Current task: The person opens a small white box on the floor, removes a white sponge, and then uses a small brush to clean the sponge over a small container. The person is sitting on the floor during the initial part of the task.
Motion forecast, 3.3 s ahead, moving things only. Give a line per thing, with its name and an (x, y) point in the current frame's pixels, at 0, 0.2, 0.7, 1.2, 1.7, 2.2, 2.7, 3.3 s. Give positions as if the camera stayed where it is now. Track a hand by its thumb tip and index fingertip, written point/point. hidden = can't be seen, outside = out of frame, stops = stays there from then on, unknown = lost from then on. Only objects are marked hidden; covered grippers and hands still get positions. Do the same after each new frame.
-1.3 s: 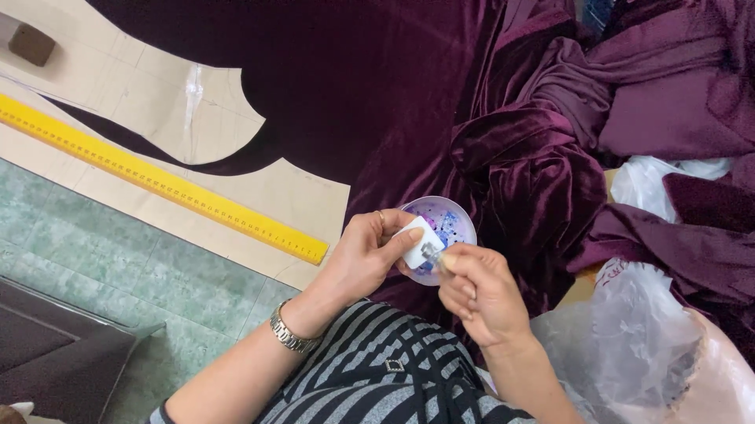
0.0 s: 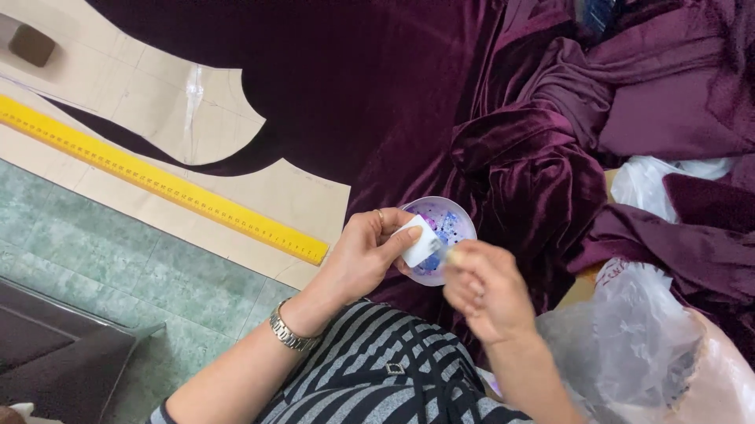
small metal-tipped brush tool: (442, 251) (429, 264) (456, 243) (460, 243) (442, 252) (425, 264) (423, 268) (457, 233)
left hand: (422, 230)/(429, 236) (422, 235)/(428, 238) (425, 235)/(429, 234) (423, 233)/(427, 230) (424, 232)/(429, 228) (422, 230)/(430, 235) (422, 229)/(429, 235) (424, 232)/(442, 223)
right hand: (449, 256)/(455, 271) (436, 266)/(437, 280) (462, 249)/(458, 256) (466, 249)/(463, 258) (449, 256)/(443, 263) (432, 266)/(430, 275) (430, 268)/(426, 282) (442, 255)/(462, 226)

